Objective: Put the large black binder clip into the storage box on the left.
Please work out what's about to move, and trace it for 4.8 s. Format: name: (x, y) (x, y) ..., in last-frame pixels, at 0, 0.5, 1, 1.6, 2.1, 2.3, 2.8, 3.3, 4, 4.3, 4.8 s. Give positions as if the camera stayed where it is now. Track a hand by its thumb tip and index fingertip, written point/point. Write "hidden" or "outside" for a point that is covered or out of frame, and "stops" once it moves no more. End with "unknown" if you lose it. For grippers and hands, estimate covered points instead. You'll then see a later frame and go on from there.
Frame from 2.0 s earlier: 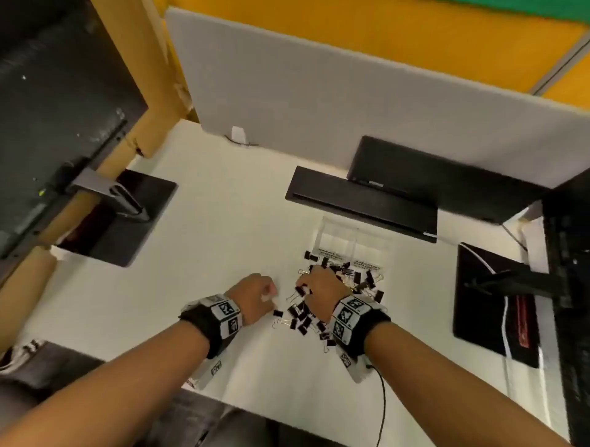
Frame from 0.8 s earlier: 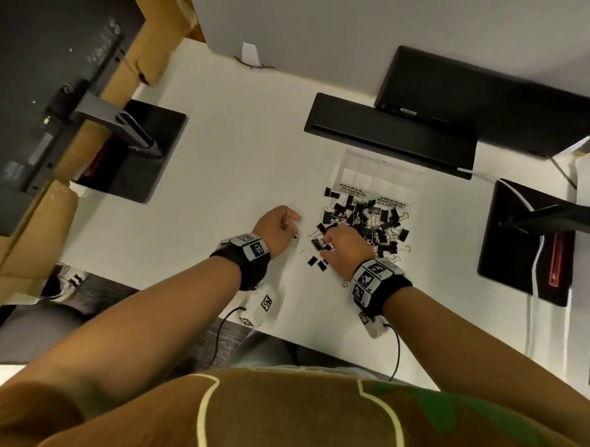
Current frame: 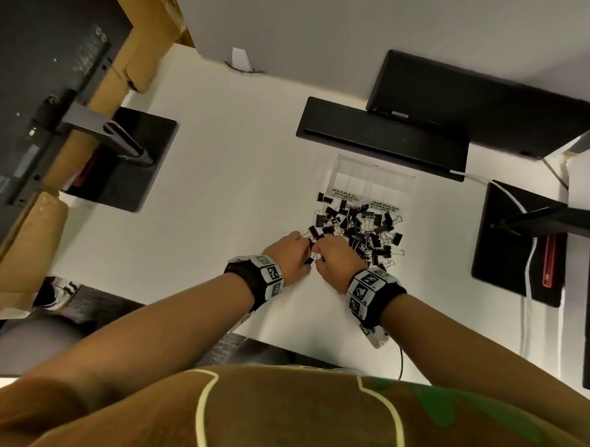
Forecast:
small black binder clip: hidden (323, 261) (364, 177) (350, 178) (340, 179) (340, 179) (340, 179) (340, 179) hidden hidden hidden
small black binder clip: (308, 261) (307, 250) (315, 245) (332, 213) (344, 190) (344, 190) (344, 190) hidden hidden hidden hidden
black binder clip: hidden hidden hidden hidden hidden hidden hidden hidden (351, 221) (358, 228) (365, 215)
left hand: (309, 265)/(304, 253) (309, 257)/(305, 245) (306, 247)/(305, 242) (349, 164)/(356, 167) (332, 214)/(339, 210) (323, 225)/(324, 216) (330, 219)/(336, 212) (327, 225)/(334, 214) (343, 188)/(347, 184) (332, 226)/(339, 217) (313, 190)/(325, 192)
right hand: (320, 258)/(313, 249) (320, 262)/(316, 253) (362, 161)/(362, 161) (358, 212)/(348, 202) (362, 222)/(353, 211) (353, 228)/(350, 220) (360, 220)/(366, 223) (364, 184)/(357, 181) (354, 223)/(352, 216) (353, 228)/(352, 225) (367, 210)/(357, 210)

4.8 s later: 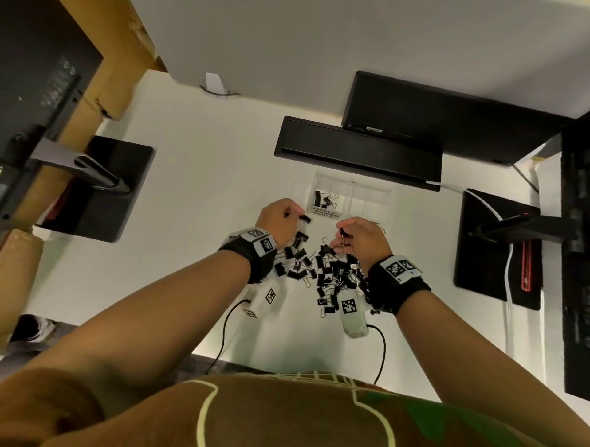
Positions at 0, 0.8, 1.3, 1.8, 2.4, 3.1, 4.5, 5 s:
black binder clip: (344, 233) (348, 238) (316, 241) hidden hidden hidden hidden hidden
left hand: (291, 210)/(304, 212) (289, 233)/(284, 232) (292, 254)/(289, 244) (291, 251)/(289, 241) (302, 242)/(298, 240) (298, 227)/(294, 222) (300, 221)/(308, 221) (286, 249)/(287, 247)
right hand: (346, 228)/(335, 228) (345, 228)/(335, 230) (313, 242)/(312, 238) (310, 240)/(306, 236) (322, 210)/(323, 211) (314, 235)/(302, 227) (329, 217)/(323, 214) (328, 255)/(321, 254)

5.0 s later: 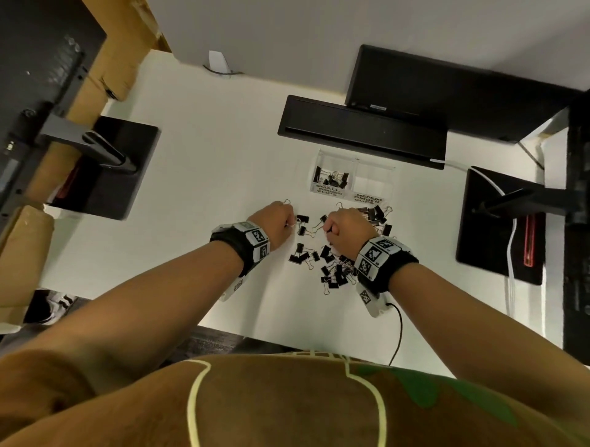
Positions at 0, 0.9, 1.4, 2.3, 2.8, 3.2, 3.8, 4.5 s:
small black binder clip: hidden (324, 236) (333, 229) (345, 224) (338, 172) hidden hidden hidden
left hand: (290, 225)/(292, 223) (284, 219)/(290, 211) (304, 228)/(302, 224) (322, 167)/(320, 165) (318, 175)/(323, 170) (270, 227)/(277, 219) (305, 248)/(309, 233) (295, 231)/(302, 226)
right hand: (332, 231)/(325, 230) (320, 240)/(327, 234) (322, 218)/(326, 221) (330, 217)/(330, 220) (344, 169)/(339, 170) (329, 195)/(322, 208) (339, 235)/(331, 227) (348, 252)/(341, 246)

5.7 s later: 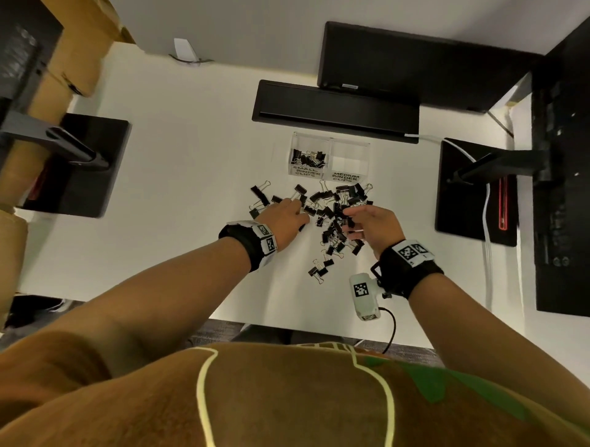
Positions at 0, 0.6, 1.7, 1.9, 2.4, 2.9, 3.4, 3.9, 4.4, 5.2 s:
left hand: (296, 224)/(306, 215) (314, 216)/(313, 215) (315, 185)/(305, 184) (316, 155)/(306, 151) (300, 184)/(305, 178) (309, 248)/(317, 238) (310, 251)/(310, 243) (296, 207)/(296, 218) (303, 218)/(311, 228) (317, 175)/(312, 178)
right hand: (357, 217)/(343, 215) (323, 262)/(329, 255) (329, 248)/(327, 246) (344, 216)/(337, 219) (328, 145)/(326, 157) (317, 151)/(305, 148) (330, 243)/(325, 227) (337, 228)/(335, 231) (351, 223)/(345, 217) (332, 244)/(332, 239)

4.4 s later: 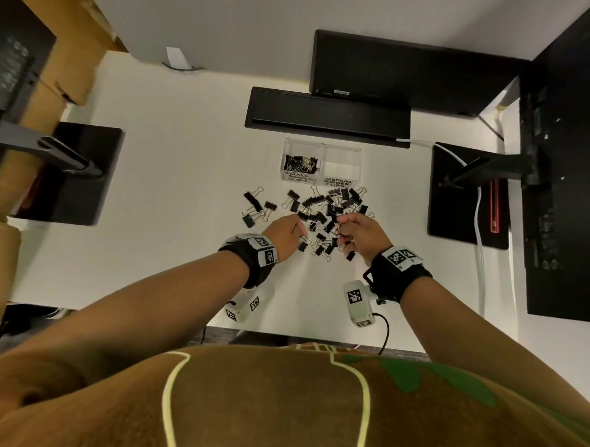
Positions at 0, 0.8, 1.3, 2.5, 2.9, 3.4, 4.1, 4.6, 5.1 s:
small black binder clip: hidden hidden hidden hidden (342, 242) (342, 242) (328, 154) hidden hidden
left hand: (295, 224)/(303, 233) (308, 181)/(303, 184) (301, 154)/(301, 147) (293, 233)/(301, 229) (305, 238)/(321, 230) (311, 241)/(318, 231) (296, 227)/(299, 227) (299, 159)/(296, 158) (317, 184)/(318, 169)
right hand: (343, 228)/(337, 222) (325, 249)/(325, 244) (329, 195)/(326, 196) (325, 246)/(324, 237) (360, 233)/(353, 228) (338, 245)/(345, 239) (319, 154)/(312, 155) (331, 186)/(322, 188) (355, 262)/(352, 253)

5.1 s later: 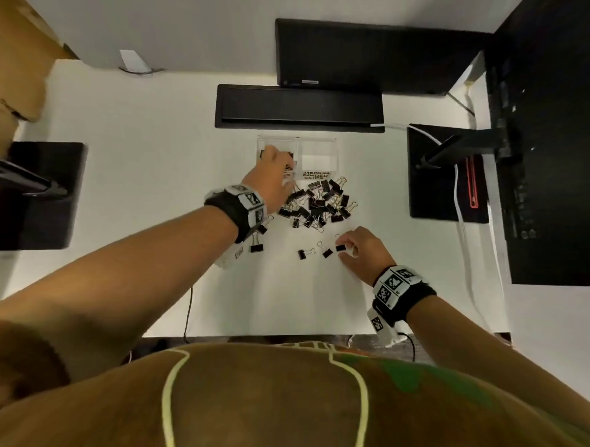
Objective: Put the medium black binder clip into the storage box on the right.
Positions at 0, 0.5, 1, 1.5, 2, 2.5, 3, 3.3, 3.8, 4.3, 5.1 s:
small black binder clip: (302, 254) (307, 254) (291, 238) (289, 232) (277, 198) (265, 159) hidden hidden hidden hidden hidden
small black binder clip: (340, 248) (334, 247) (326, 248) (308, 200) (288, 150) hidden hidden hidden hidden hidden hidden
left hand: (295, 179)/(294, 164) (303, 254)/(303, 246) (284, 237)/(286, 235) (280, 229)/(285, 226) (272, 221)/(277, 220) (261, 161)/(267, 154) (282, 210)/(286, 206) (286, 231)/(286, 223) (274, 220)/(281, 203) (275, 218)/(279, 212) (274, 173)/(273, 169)
right hand: (342, 253)/(338, 245) (331, 251)/(327, 237) (323, 247)/(325, 247) (321, 224)/(322, 226) (285, 151)/(282, 145) (274, 254)/(271, 249) (315, 245)/(313, 239) (326, 226)/(327, 221) (321, 230)/(326, 227) (328, 220)/(328, 213) (313, 209)/(323, 207)

